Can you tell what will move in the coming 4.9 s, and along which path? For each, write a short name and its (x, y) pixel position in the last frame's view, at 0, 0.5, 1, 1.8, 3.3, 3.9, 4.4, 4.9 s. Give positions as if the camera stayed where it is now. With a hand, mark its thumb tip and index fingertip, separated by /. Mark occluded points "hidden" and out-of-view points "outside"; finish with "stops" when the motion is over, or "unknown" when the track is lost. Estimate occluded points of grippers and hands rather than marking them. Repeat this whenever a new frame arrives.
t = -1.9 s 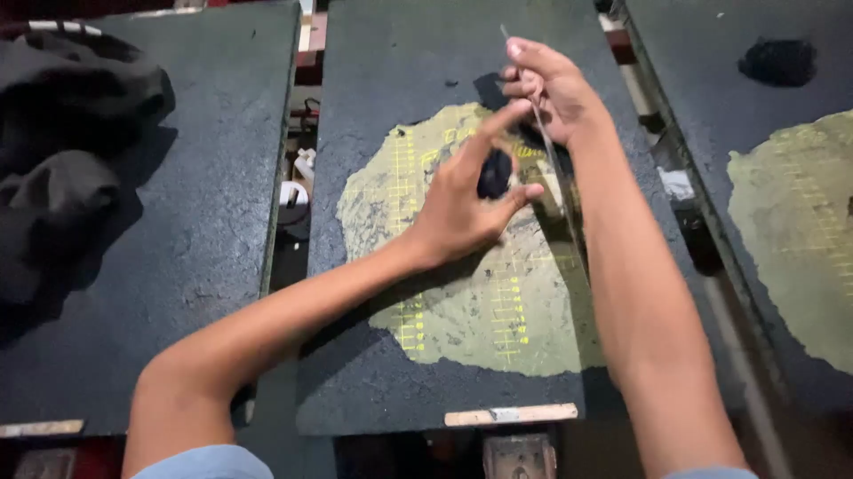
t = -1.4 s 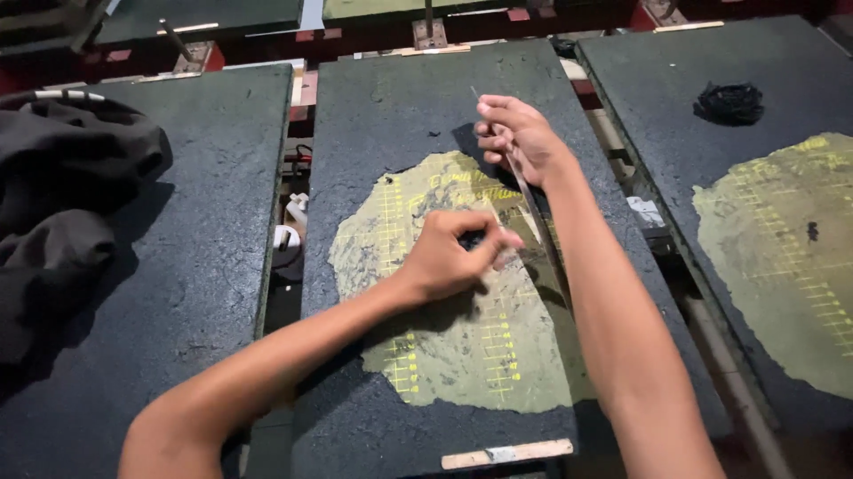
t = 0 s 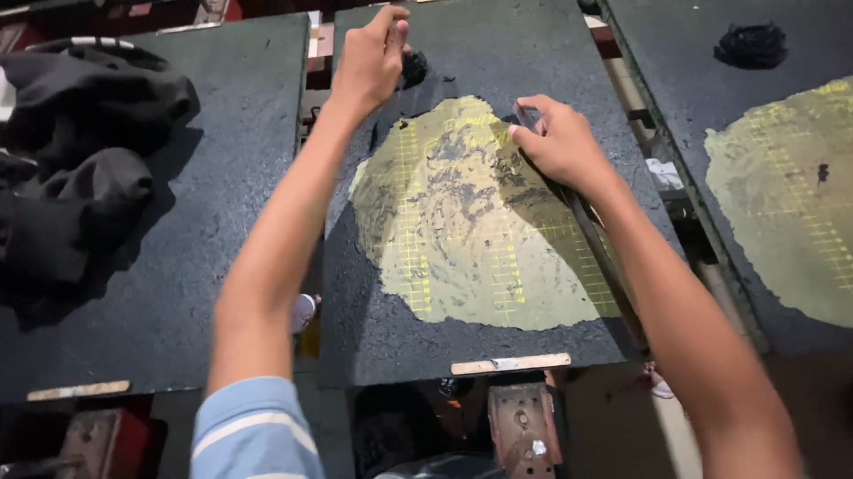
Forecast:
steel ruler: (582, 224) (572, 221) (577, 224) (579, 225) (566, 222) (564, 226) stops
left hand: (405, 27)/(408, 19) (402, 124)/(396, 123) (397, 22)/(392, 28) (404, 90)/(407, 35) (415, 77)/(400, 105) (439, 110)/(412, 107) (416, 73)/(426, 80) (431, 104)/(413, 108)
right hand: (514, 128)/(517, 105) (506, 142)/(513, 106) (507, 139)/(512, 107) (508, 139)/(511, 107) (488, 148)/(511, 120) stops

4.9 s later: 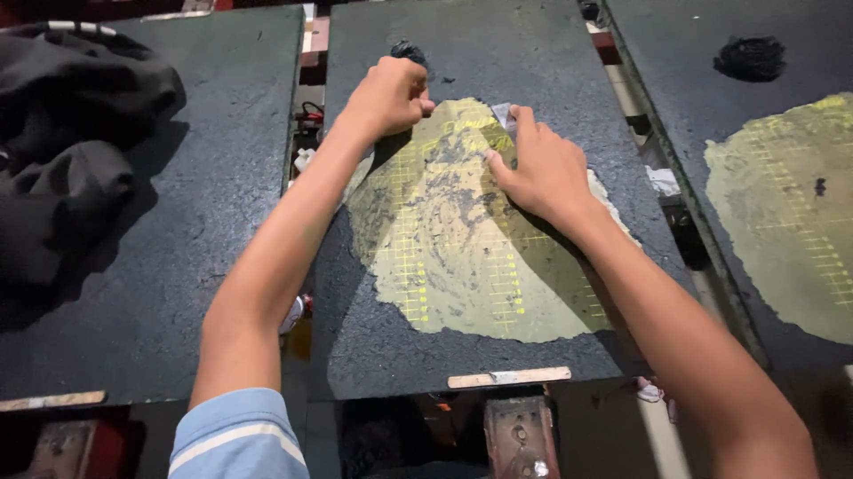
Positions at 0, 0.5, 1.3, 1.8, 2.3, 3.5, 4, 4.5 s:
steel ruler: (562, 237) (559, 237) (557, 238) (567, 238) (568, 239) (581, 246) (583, 226) (663, 224)
left hand: (431, 104)/(412, 108) (429, 93)/(417, 96) (414, 43)/(401, 40) (388, 31)/(395, 53) (376, 51)/(381, 43) (423, 67)/(420, 64) unknown
right hand: (488, 154)/(514, 115) (489, 153)/(512, 115) (490, 156)/(512, 123) (490, 157)/(514, 119) (492, 156)/(516, 121) (491, 157)/(515, 119) (511, 136)/(512, 115) (620, 191)/(603, 170)

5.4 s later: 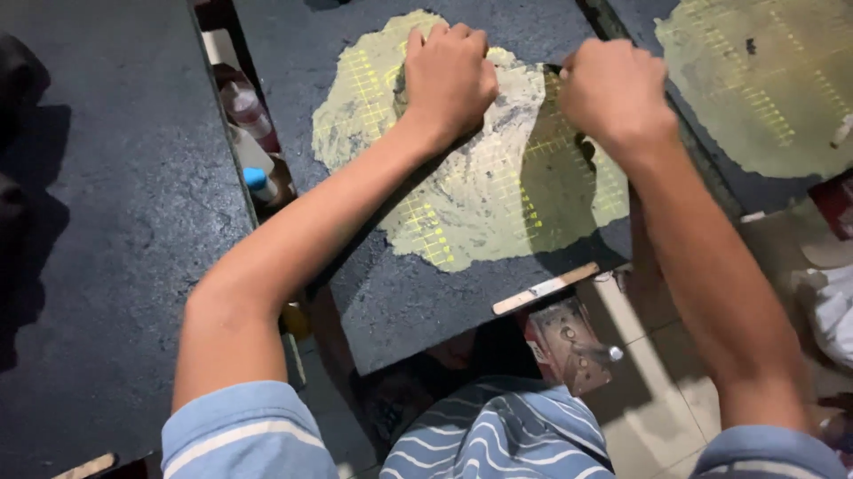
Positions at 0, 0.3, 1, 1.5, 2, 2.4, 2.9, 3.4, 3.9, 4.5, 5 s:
steel ruler: (624, 186) (606, 197) (614, 187) (580, 191) (578, 187) (594, 176) (596, 151) (589, 163) (519, 134) (498, 123) (478, 77)
left hand: (480, 62)/(477, 60) (479, 64)/(476, 65) (485, 65)/(476, 66) (489, 70)/(476, 57) (489, 66)/(476, 58) (480, 65)/(476, 54) (416, 7)/outside outside/(391, 26) outside/(385, 28) (382, 12)/(385, 45) (398, 3)/(402, 31)
right hand: (573, 88)/(572, 82) (565, 105)/(564, 114) (558, 73)/(562, 94) (543, 86)/(537, 98) (556, 88)/(546, 101) (553, 55)/(553, 50) (510, 74)/(503, 60) (497, 57)/(502, 69) (449, 35)/(469, 22) (460, 35)/(459, 32) (451, 31)/(464, 35)

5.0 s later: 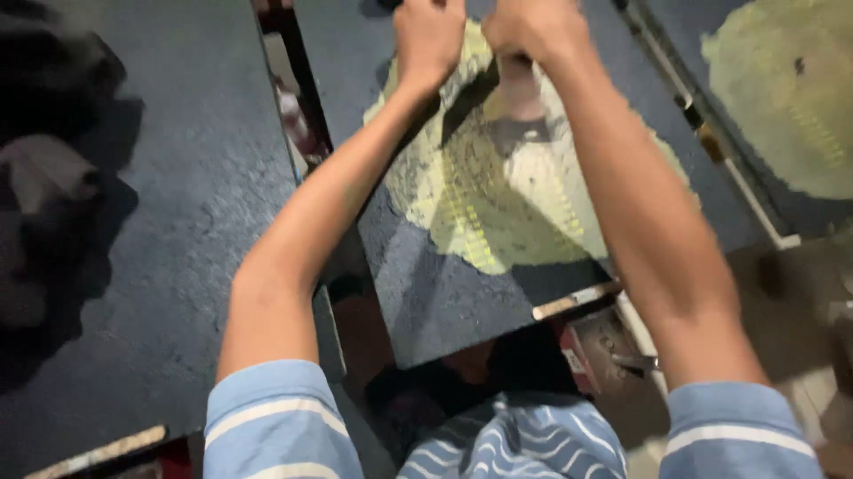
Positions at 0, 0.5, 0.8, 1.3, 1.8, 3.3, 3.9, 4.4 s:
steel ruler: (520, 82) (499, 168) (560, 133) (522, 148) (488, 165) (490, 166) (491, 163) (536, 159)
left hand: (448, 6)/(450, 34) outside/(451, 18) outside/(439, 19) outside/(447, 23) (454, 4)/(437, 27) (461, 2)/(439, 33) (455, 2)/(437, 34) outside/(451, 24)
right hand: (497, 36)/(509, 40) (500, 45)/(507, 42) (518, 23)/(532, 18) (503, 31)/(517, 26) (488, 42)/(497, 46) (501, 44)/(506, 26) (495, 28)/(504, 44) (504, 47)/(527, 46)

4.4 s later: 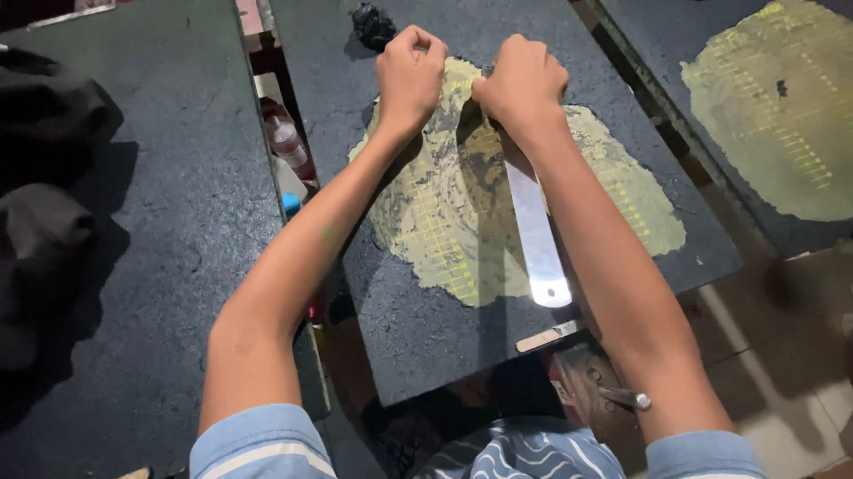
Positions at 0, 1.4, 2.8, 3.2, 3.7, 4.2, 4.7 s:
steel ruler: (524, 186) (555, 198) (587, 154) (595, 144) (592, 146) (590, 158) (602, 147)
left hand: (436, 43)/(433, 65) (438, 47)/(441, 65) (491, 72)/(482, 70) (485, 59)/(481, 61) (503, 82)/(485, 76) (470, 10)/(467, 11) (493, 27)/(470, 36)
right hand: (488, 81)/(508, 82) (489, 62)/(496, 72) (552, 3)/(552, 26) (560, 1)/(557, 18) outside/(554, 18) (559, 0)/(548, 20) outside/(551, 12)

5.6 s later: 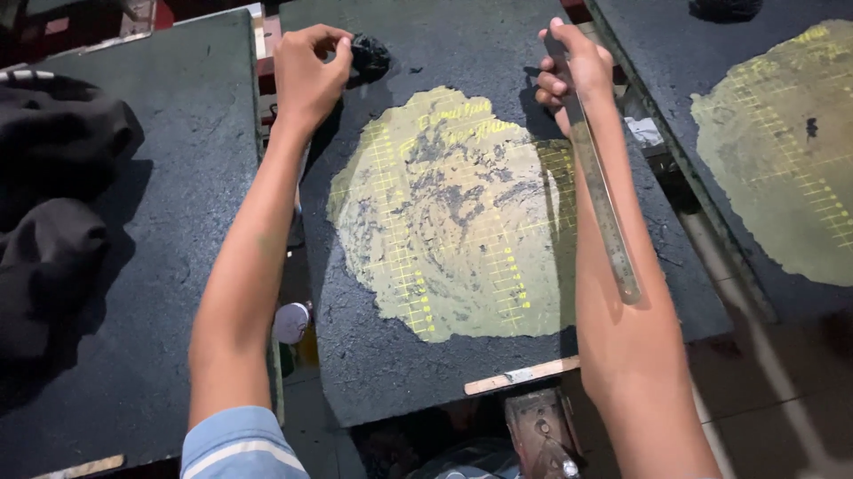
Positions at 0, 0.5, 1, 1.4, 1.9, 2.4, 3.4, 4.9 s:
steel ruler: (596, 173) (596, 170) (596, 170) (597, 168) (596, 170) (595, 167) (576, 159) (528, 114)
left hand: (348, 37)/(355, 39) (344, 45)/(359, 32) (367, 49)/(351, 13) (346, 51)/(357, 15) (376, 81)/(497, 92) (459, 295)/(563, 278) (339, 178)/(346, 170) (365, 97)/(357, 113)
right hand: (553, 22)/(540, 38) (552, 22)/(540, 39) (552, 21)/(538, 38) (553, 22)/(538, 37) (551, 23)/(538, 37) (549, 22)/(534, 36) (522, 40)/(523, 56) (392, 120)/(387, 111)

